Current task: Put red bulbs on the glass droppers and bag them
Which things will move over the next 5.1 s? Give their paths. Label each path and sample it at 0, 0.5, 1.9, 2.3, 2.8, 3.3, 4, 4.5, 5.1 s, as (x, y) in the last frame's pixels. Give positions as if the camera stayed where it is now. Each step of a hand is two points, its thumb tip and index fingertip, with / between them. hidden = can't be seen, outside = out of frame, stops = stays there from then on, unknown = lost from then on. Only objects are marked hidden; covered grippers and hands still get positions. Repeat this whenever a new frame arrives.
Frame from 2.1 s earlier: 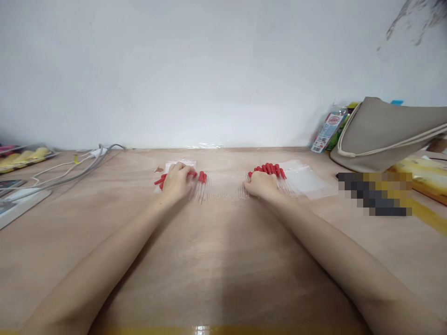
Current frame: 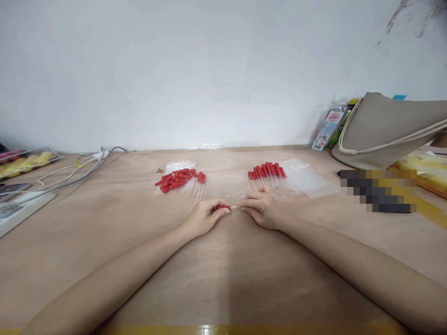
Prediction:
red rubber bulb: hidden hidden hidden hidden (189, 163) (219, 203) (220, 205) (221, 211) (221, 213)
glass dropper tube: hidden hidden hidden hidden hidden (242, 198) (237, 206) (237, 210) (237, 213)
left hand: (229, 210)/(230, 209) (230, 212)/(231, 209) (218, 197)/(213, 201) (191, 169)/(194, 168) (191, 163)/(191, 162) (223, 205)/(220, 202) (226, 208)/(228, 207) (228, 213)/(228, 213) (228, 216)/(229, 215)
right hand: (244, 207)/(238, 208) (239, 208)/(238, 213) (248, 180)/(250, 183) (255, 191)/(254, 190) (254, 190)/(250, 187) (247, 201)/(245, 201) (242, 208)/(240, 212) (241, 208)/(240, 213) (237, 211)/(240, 217)

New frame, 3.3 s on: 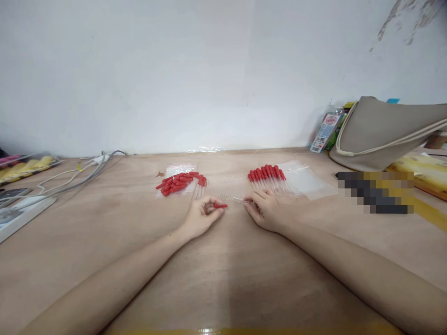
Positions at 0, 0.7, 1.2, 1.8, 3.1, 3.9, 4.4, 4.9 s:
red rubber bulb: (220, 206) (221, 208) (222, 213) (222, 216) hidden hidden hidden hidden
glass dropper tube: (243, 200) (238, 209) (238, 212) (238, 216) hidden hidden hidden hidden
left hand: (224, 208)/(221, 205) (228, 211)/(229, 209) (229, 215)/(229, 215) (229, 219)/(230, 218) (224, 212)/(223, 213) (185, 174)/(182, 174) (227, 211)/(217, 205) (230, 208)/(222, 202)
right hand: (248, 203)/(246, 203) (243, 211)/(241, 214) (242, 210)/(241, 215) (238, 214)/(241, 219) (244, 184)/(248, 188) (247, 193)/(249, 194) (247, 204)/(242, 203) (243, 208)/(239, 206)

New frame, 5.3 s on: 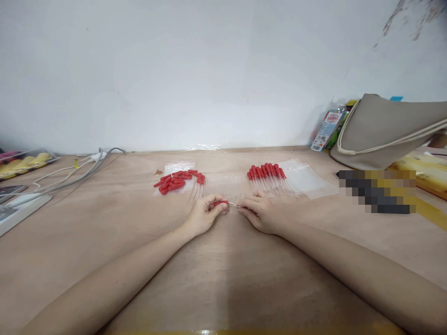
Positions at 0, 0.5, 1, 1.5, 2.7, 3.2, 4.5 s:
red rubber bulb: (221, 203) (223, 209) (224, 211) (240, 175) (246, 175) stops
glass dropper tube: (239, 207) (240, 208) (240, 211) (250, 189) hidden (252, 187) (252, 187)
left hand: (229, 205)/(228, 204) (230, 212)/(230, 211) (232, 215)/(232, 212) (226, 208)/(222, 207) (197, 174)/(198, 176) (194, 173)/(193, 173) (222, 208)/(224, 205)
right hand: (242, 209)/(238, 210) (244, 208)/(240, 211) (237, 209)/(239, 216) (249, 187)/(251, 195) (243, 184)/(245, 188) (252, 194)/(256, 195) (245, 210)/(238, 208)

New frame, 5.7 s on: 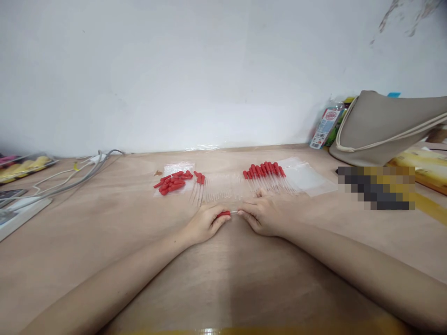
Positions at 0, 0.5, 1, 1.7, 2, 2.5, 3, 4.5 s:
red rubber bulb: (223, 214) (239, 185) (247, 171) hidden hidden hidden hidden hidden
glass dropper tube: (239, 212) (251, 195) hidden hidden hidden hidden hidden hidden
red rubber bulb: hidden hidden hidden hidden hidden (205, 182) (221, 203) (225, 213)
glass dropper tube: hidden hidden hidden hidden hidden (249, 190) (239, 200) (240, 212)
left hand: (230, 216)/(230, 218) (227, 211)/(228, 196) (228, 214)/(230, 213) (190, 172)/(196, 172) (195, 175)/(198, 175) (207, 184)/(207, 175) (227, 208)/(220, 205) (231, 216)/(233, 214)
right hand: (241, 212)/(243, 217) (251, 194)/(256, 202) (248, 177)/(254, 182) (240, 183)/(243, 184) (240, 182)/(242, 186) (252, 194)/(251, 195) (246, 205)/(242, 204) (243, 210)/(241, 213)

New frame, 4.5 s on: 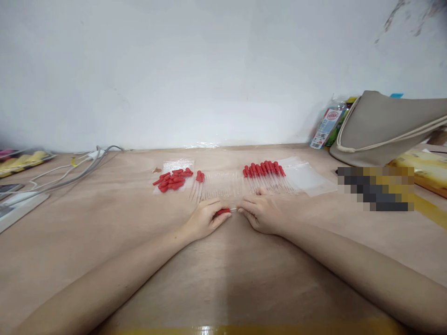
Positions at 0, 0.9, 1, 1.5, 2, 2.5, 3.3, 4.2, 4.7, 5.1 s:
red rubber bulb: (223, 211) (249, 168) hidden hidden hidden hidden hidden hidden hidden hidden
red rubber bulb: hidden hidden hidden hidden hidden (164, 178) (219, 198) (224, 213) (223, 211) (222, 210)
glass dropper tube: hidden hidden hidden hidden hidden hidden (248, 195) (240, 211) (240, 210) (238, 208)
left hand: (230, 214)/(232, 212) (227, 212)/(229, 201) (227, 212)/(230, 202) (211, 191)/(208, 186) (178, 176)/(177, 175) (169, 183)/(170, 176) (221, 202)/(219, 196) (230, 215)/(232, 212) (231, 213)/(233, 212) (231, 212)/(232, 206)
right hand: (242, 208)/(240, 212) (251, 174)/(257, 183) (250, 174)/(256, 183) (242, 182)/(248, 190) (245, 186)/(250, 190) (248, 186)/(251, 190) (252, 199)/(247, 195) (245, 210)/(238, 210) (241, 209)/(243, 215) (239, 208)/(240, 215)

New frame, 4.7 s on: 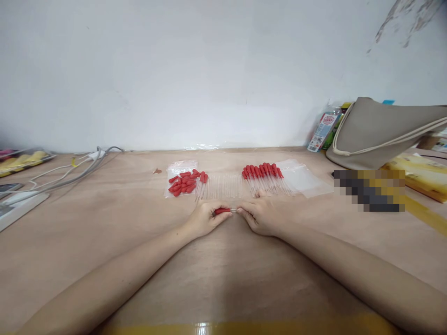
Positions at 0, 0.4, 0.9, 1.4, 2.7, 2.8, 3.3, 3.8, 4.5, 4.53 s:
red rubber bulb: (223, 211) (222, 210) (244, 172) (235, 171) (241, 175) stops
glass dropper tube: (239, 210) (238, 208) (248, 184) (241, 182) (245, 186) stops
left hand: (231, 213)/(232, 212) (230, 212)/(232, 207) (228, 212)/(231, 205) (228, 212)/(230, 210) (188, 179)/(186, 182) (187, 176)/(186, 179) (227, 213)/(229, 204) (227, 208)/(227, 206) stops
right hand: (240, 209)/(242, 215) (238, 209)/(239, 215) (250, 177)/(252, 186) (240, 176)/(242, 182) (244, 180)/(247, 185) (248, 185)/(251, 188) (257, 204)/(252, 202) (252, 207)/(249, 208) (250, 205)/(246, 205) (250, 205)/(246, 205)

